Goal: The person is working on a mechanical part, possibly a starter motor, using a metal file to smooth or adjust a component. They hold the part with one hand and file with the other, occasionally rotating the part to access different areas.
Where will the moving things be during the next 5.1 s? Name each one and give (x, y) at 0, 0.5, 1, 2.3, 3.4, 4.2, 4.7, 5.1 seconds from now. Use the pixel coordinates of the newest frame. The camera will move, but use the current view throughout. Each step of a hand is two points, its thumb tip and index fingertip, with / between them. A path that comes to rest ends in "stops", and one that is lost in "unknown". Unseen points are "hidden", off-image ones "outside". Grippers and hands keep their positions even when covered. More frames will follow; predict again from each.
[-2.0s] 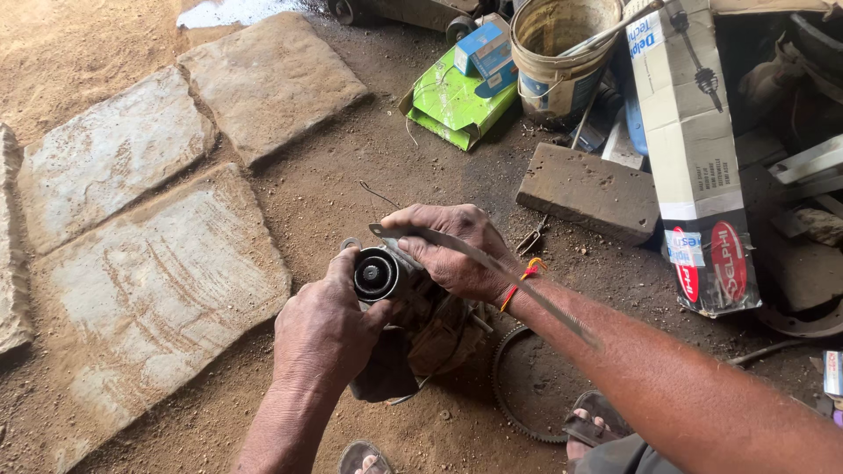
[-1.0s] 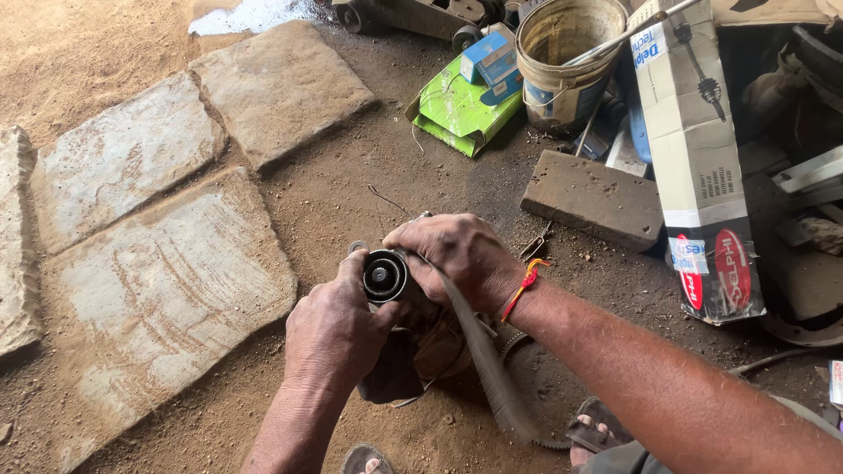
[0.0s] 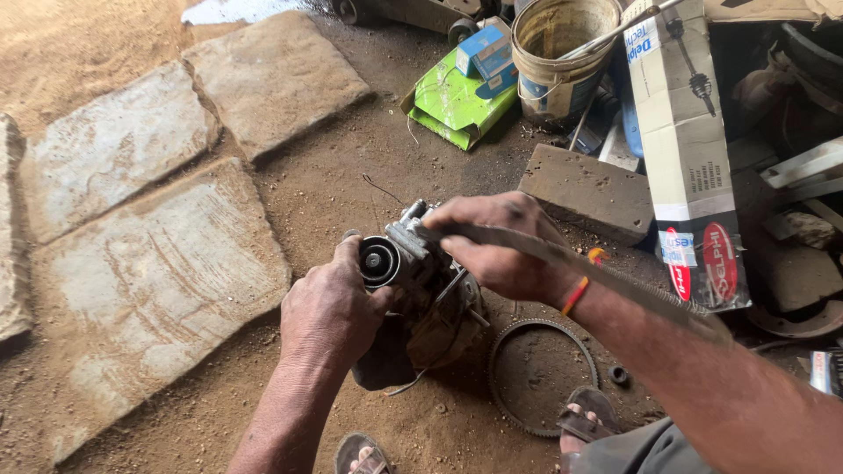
hacksaw blade: (566, 259) (513, 231) (552, 295) (631, 150) outside (804, 140) (765, 149) (735, 149)
dark rag: (383, 358) (383, 356) (387, 354) (402, 290) (424, 270) (428, 271) (437, 333) (427, 244)
metal motor assembly with round black end: (421, 290) (420, 287) (423, 288) (435, 297) (488, 318) (486, 318) (475, 319) (472, 314)
left hand: (389, 294)/(351, 236) (394, 291)/(359, 243) (393, 293)/(356, 236) (387, 188)/(364, 178) (435, 290)/(393, 252) (427, 286)/(409, 295) (447, 314)/(435, 321) (435, 259)/(420, 256)
right hand: (450, 240)/(432, 226) (458, 256)/(439, 259) (436, 252)/(416, 240) (501, 210)/(498, 208) (622, 192)/(612, 187) (592, 188)/(582, 185) (572, 190)/(568, 185) (544, 195)/(533, 181)

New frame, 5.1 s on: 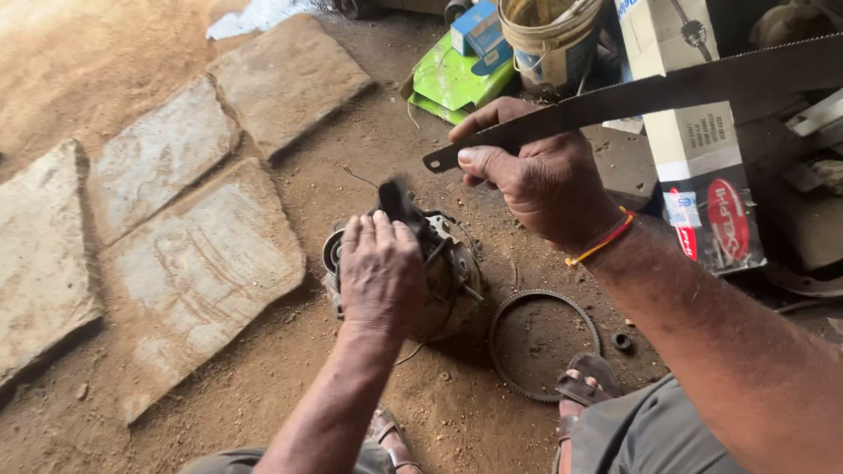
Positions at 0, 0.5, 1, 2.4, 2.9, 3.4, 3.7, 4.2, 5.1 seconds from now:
hacksaw blade: (639, 97) (649, 83) (575, 123) (455, 176) (467, 191) (457, 221) (460, 264) (477, 285) (446, 227)
dark rag: (399, 217) (365, 342) (338, 313) (362, 324) stops
metal motor assembly with round black end: (435, 276) (411, 267) (401, 265) (397, 277) stops
left hand: (405, 230)/(395, 229) (376, 278)/(353, 303) (380, 270)/(337, 247) (393, 284)/(345, 248) (391, 284)/(345, 262) (387, 290)/(343, 261) stops
right hand: (471, 159)/(463, 147) (470, 186)/(457, 180) (429, 202)/(419, 203) (384, 235)/(382, 233) (393, 238)/(391, 233) (386, 233)/(380, 227) (400, 247)/(390, 245) (400, 252)/(390, 250) (393, 242)/(383, 237)

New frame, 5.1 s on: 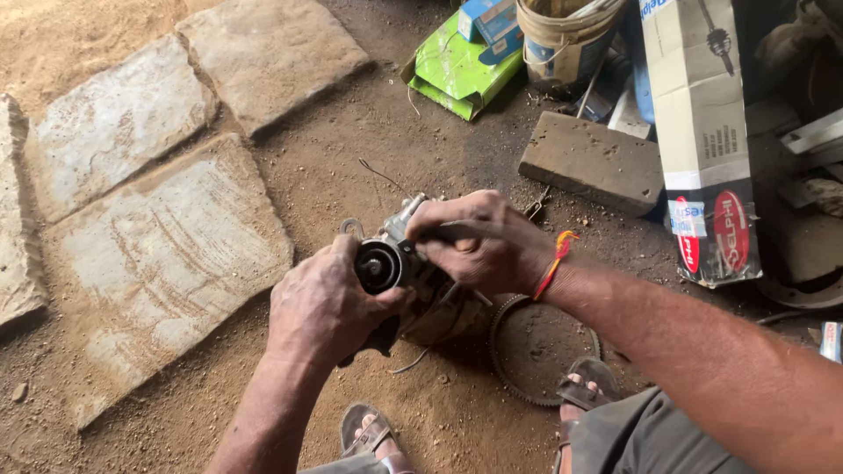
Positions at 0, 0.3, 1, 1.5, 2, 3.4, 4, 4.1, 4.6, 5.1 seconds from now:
hacksaw blade: (487, 233) (505, 274) (573, 185) (552, 154) (554, 229) (448, 390) (421, 395) (419, 385) (432, 405) (432, 396)
dark rag: (378, 337) (379, 326) (369, 319) (371, 325) (371, 323) (395, 431) (369, 444) (365, 443) (306, 354) (348, 321)
metal motor assembly with round black end: (424, 279) (422, 274) (419, 257) (415, 259) (416, 261) (412, 255) stops
left hand: (404, 298)/(360, 263) (401, 290)/(359, 254) (392, 272)/(349, 245) (389, 275)/(343, 256) (384, 273)/(341, 255) (450, 362)/(418, 374) (409, 387)/(390, 381) (406, 385)/(392, 375) (338, 294)/(302, 259) (382, 265)/(350, 214)
right hand: (425, 247)/(414, 240) (412, 234)/(403, 229) (441, 219)/(430, 210) (426, 220)/(420, 213) (437, 233)/(425, 220) (418, 320)/(407, 268) (407, 332)/(405, 293) (405, 330)/(413, 282) (408, 306)/(417, 269) (411, 286)/(416, 254)

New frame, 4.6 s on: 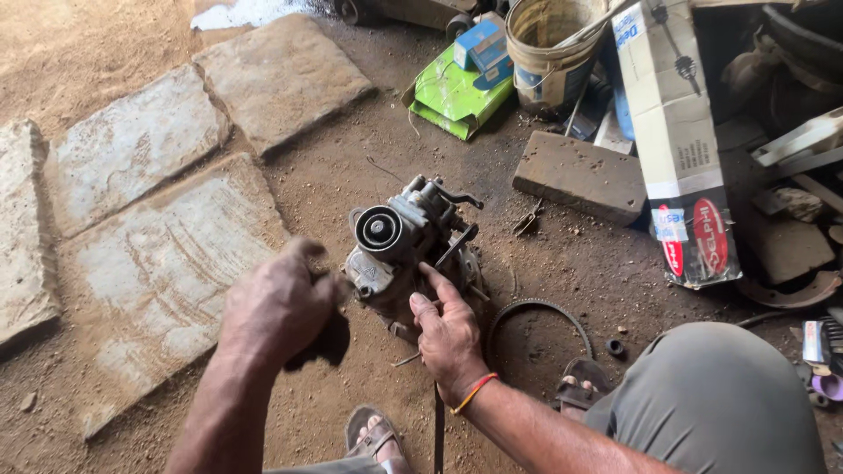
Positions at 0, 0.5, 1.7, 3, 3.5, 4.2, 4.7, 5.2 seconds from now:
hacksaw blade: (437, 388) (437, 378) (424, 371) (415, 382) (423, 370) (435, 370) (443, 380) (444, 387)
dark rag: (323, 336) (360, 309) (365, 310) (374, 315) (378, 310) (379, 309) (376, 320) (378, 316)
metal motor assembly with round black end: (412, 257) (418, 250) stops
left hand: (352, 281)/(319, 252) (390, 258)/(361, 213) (391, 257)/(363, 219) (396, 258)/(367, 212) (395, 255)/(369, 212) (396, 256)/(367, 209) (386, 258)/(361, 211) (386, 262)/(362, 216)
right hand: (413, 297)/(421, 265) (416, 278)/(420, 251) (408, 274)/(416, 240) (408, 284)/(420, 251) (415, 273)/(418, 246) (417, 277)/(417, 243) (414, 280)/(409, 252) (414, 280)/(409, 249)

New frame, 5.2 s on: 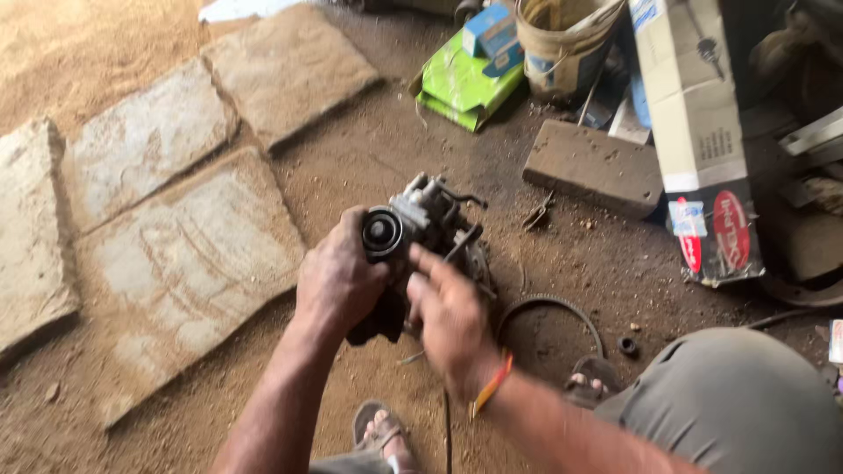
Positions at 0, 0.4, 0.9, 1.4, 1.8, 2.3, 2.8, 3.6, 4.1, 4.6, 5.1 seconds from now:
hacksaw blade: (445, 392) (432, 400) (445, 390) (445, 390) (457, 375) (475, 379) (463, 376) (448, 371) (463, 340) (452, 378) (479, 373)
dark rag: (379, 319) (380, 317) (384, 312) (383, 315) (384, 321) (388, 317) (386, 318) (386, 321) (367, 324) (398, 311) (378, 329)
left hand: (387, 263)/(363, 216) (379, 265)/(360, 213) (390, 263)/(362, 213) (391, 259)/(360, 206) (393, 263)/(360, 215) (399, 262)/(363, 216) (396, 263)/(364, 214) (397, 266)/(361, 218) (394, 265)/(358, 225) (394, 254)/(402, 235) (393, 273)/(394, 269)
right hand: (416, 283)/(411, 250) (411, 296)/(409, 265) (415, 288)/(411, 254) (409, 293)/(402, 262) (421, 267)/(413, 241) (427, 269)/(416, 242) (423, 264)/(413, 241) (430, 261)/(418, 248) (439, 241)/(433, 243) (429, 300)/(418, 298) (437, 263)/(438, 270)

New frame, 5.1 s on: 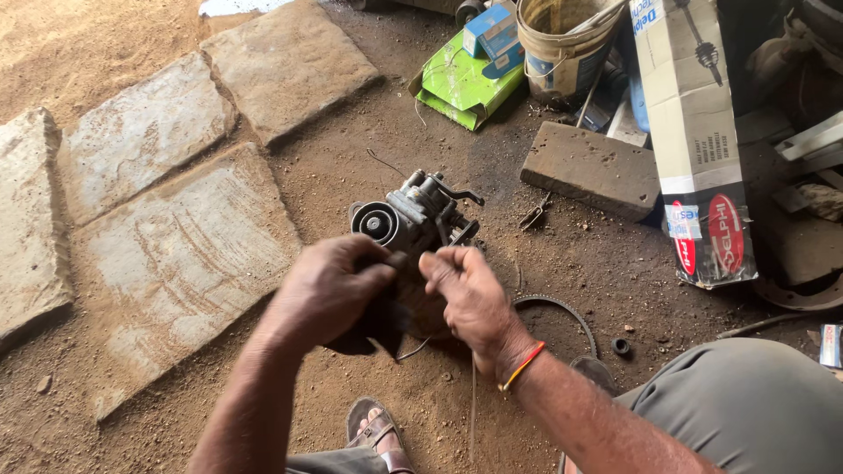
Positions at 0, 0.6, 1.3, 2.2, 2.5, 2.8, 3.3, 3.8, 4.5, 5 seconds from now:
hacksaw blade: (473, 369) (526, 197) (523, 88) (517, 114) (482, 60) (522, 56) (574, 121) (467, 270) (450, 247) (457, 260)
dark rag: (373, 324) (363, 304) (366, 303) (373, 303) (372, 302) (375, 301) (369, 304) (441, 301) (424, 312) (418, 278)
metal motor assembly with round black end: (418, 244) (414, 265) (414, 278) (415, 277) (413, 279) (416, 279) (413, 270) (417, 227) stops
left hand: (388, 268)/(389, 264) (373, 250)/(349, 219) (379, 254)/(354, 222) (381, 252)/(356, 226) (382, 251)/(355, 214) (384, 252)/(358, 218) (374, 250)/(358, 226) (427, 257)/(425, 250) (418, 263)/(408, 249) (412, 258)/(403, 262)
right hand: (433, 258)/(433, 266) (445, 204)/(444, 185) (424, 209)/(419, 200) (402, 209)/(411, 202) (421, 210)/(424, 207) (447, 203)/(445, 204) (467, 219)/(463, 224) (444, 257)/(420, 240) (434, 282)/(435, 276) (469, 294)/(476, 276)

